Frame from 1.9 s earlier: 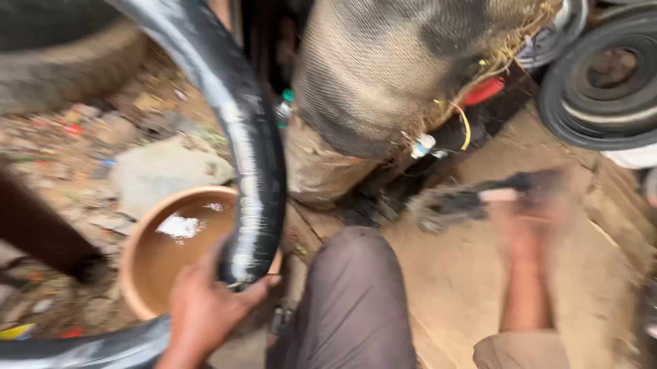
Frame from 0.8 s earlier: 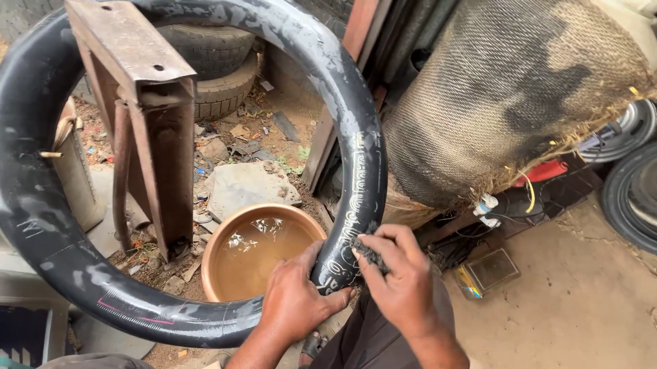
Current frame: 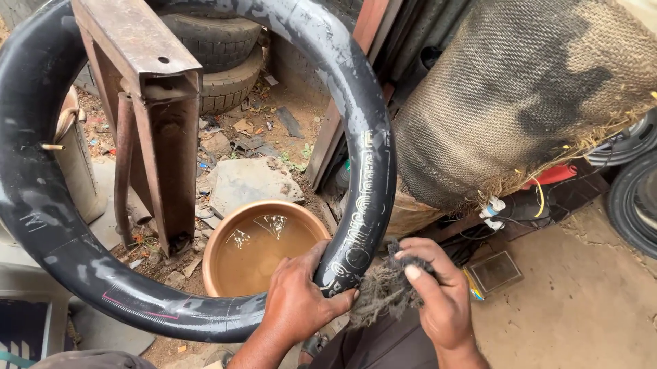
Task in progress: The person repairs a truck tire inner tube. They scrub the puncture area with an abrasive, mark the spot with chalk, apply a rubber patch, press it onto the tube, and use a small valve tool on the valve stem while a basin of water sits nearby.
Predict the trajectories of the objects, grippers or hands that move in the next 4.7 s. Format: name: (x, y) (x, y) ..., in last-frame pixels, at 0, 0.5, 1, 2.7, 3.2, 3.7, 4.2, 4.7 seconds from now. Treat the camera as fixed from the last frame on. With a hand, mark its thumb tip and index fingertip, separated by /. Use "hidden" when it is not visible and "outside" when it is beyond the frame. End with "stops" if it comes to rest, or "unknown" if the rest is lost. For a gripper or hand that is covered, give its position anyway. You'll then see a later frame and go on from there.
black inflated inner tube: (373, 179) (373, 180) (376, 176) hidden (362, 177) (365, 166) (369, 158) (374, 159)
dark gray rag: (385, 287) (375, 268) (378, 272) hidden hidden hidden hidden hidden
right hand: (404, 269)/(399, 257) (367, 263)/(367, 246) (374, 266)/(373, 250) (371, 205)/(367, 196) (379, 214)/(378, 204) (384, 289)/(396, 277) (543, 267)/(481, 189) (264, 274)/(216, 203)

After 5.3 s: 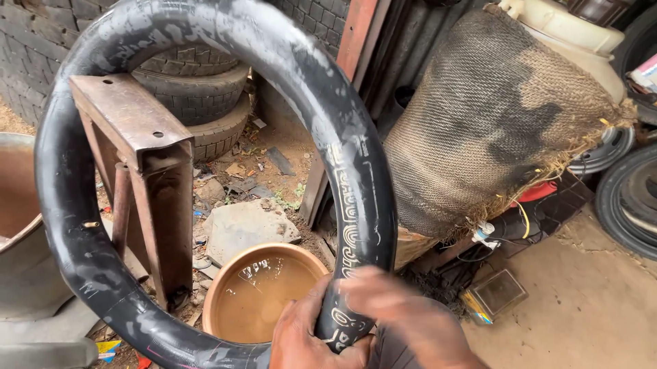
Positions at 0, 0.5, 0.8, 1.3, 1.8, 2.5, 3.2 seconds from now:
black inflated inner tube: (364, 197) (372, 197) (367, 198) (386, 197) (400, 194) (381, 200) (375, 200)
left hand: (363, 325)/(324, 275) (368, 341)/(332, 269) (371, 340)/(333, 269) (377, 339)/(337, 270) (369, 360)/(337, 279) outside/(345, 280) (377, 368)/(341, 289)
right hand: (400, 341)/(373, 303) (417, 300)/(418, 276) (390, 306)/(380, 289) (415, 266)/(383, 259) (405, 278)/(397, 255) (509, 294)/(459, 235) (409, 315)/(321, 223)

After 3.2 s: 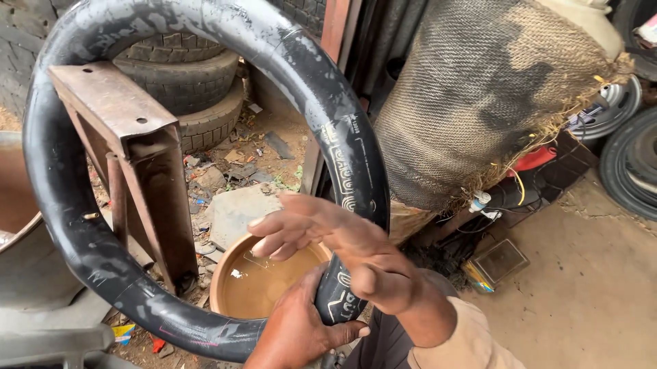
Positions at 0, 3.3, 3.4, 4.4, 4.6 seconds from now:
small white glue tube: hidden (222, 300) (314, 313) (336, 313) (339, 316)
left hand: (366, 335)/(330, 264) (203, 323)/(191, 311) (297, 325)/(289, 309) (334, 326)/(328, 317) (337, 328)/(331, 318)

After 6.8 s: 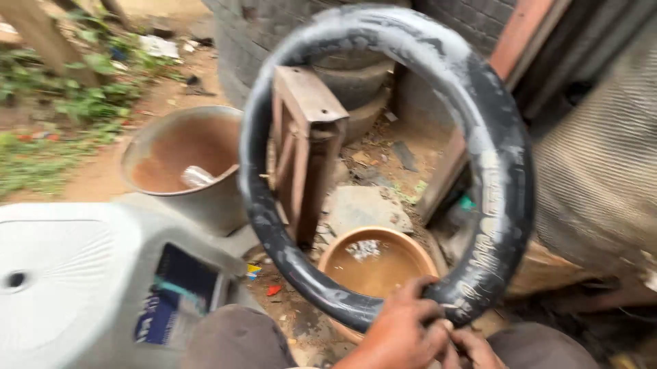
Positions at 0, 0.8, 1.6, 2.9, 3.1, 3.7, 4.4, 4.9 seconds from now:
black inflated inner tube: (505, 200) (476, 195) (496, 196) (479, 194) stops
small white glue tube: hidden (510, 282) (520, 277) (491, 274) (498, 275) stops
left hand: (441, 327)/(437, 317) (418, 310)/(407, 316) (431, 316)/(419, 320) (419, 315)/(406, 319) stops
right hand: (444, 335)/(450, 332) (512, 293)/(509, 276) (530, 287)/(522, 280) (493, 284)/(496, 274) (501, 285)/(504, 274) stops

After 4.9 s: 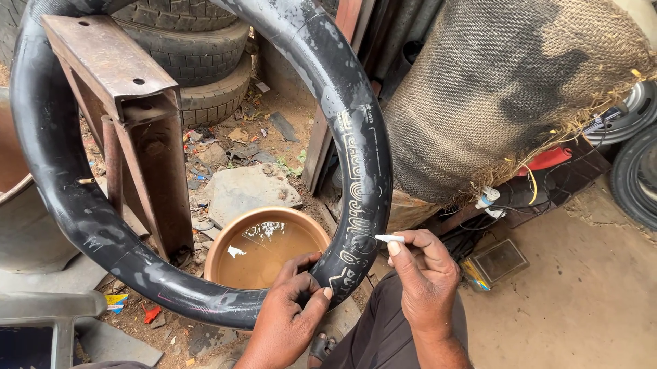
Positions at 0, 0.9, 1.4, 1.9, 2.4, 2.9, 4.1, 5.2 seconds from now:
black inflated inner tube: (365, 162) (367, 164) (368, 162) (369, 162) (367, 163) (369, 169) (367, 172) (393, 143)
small white glue tube: (390, 239) (348, 306) (338, 300) (336, 302) (337, 297) (332, 299) (329, 297) hidden
left hand: (327, 292)/(316, 302) (319, 284)/(324, 295) (319, 278)/(325, 292) (325, 289)/(323, 302) (319, 286)/(322, 289) (318, 286)/(319, 291) (318, 284)/(318, 292) outside
right hand: (394, 246)/(395, 237) (364, 306)/(353, 305) (354, 303)/(346, 300) (349, 305)/(341, 304) (351, 301)/(343, 299) (345, 302)/(333, 300) (358, 292)/(367, 266) (370, 282)/(370, 250)

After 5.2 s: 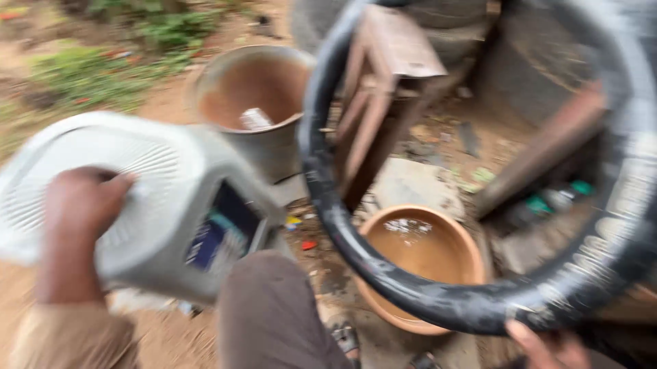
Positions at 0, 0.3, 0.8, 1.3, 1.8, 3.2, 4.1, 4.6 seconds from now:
black inflated inner tube: (628, 200) (600, 216) (573, 225) (568, 226) (564, 221) stops
right hand: (513, 331)/(527, 300) (499, 335)/(510, 310) (500, 344)/(503, 314) (502, 346)/(499, 317) stops

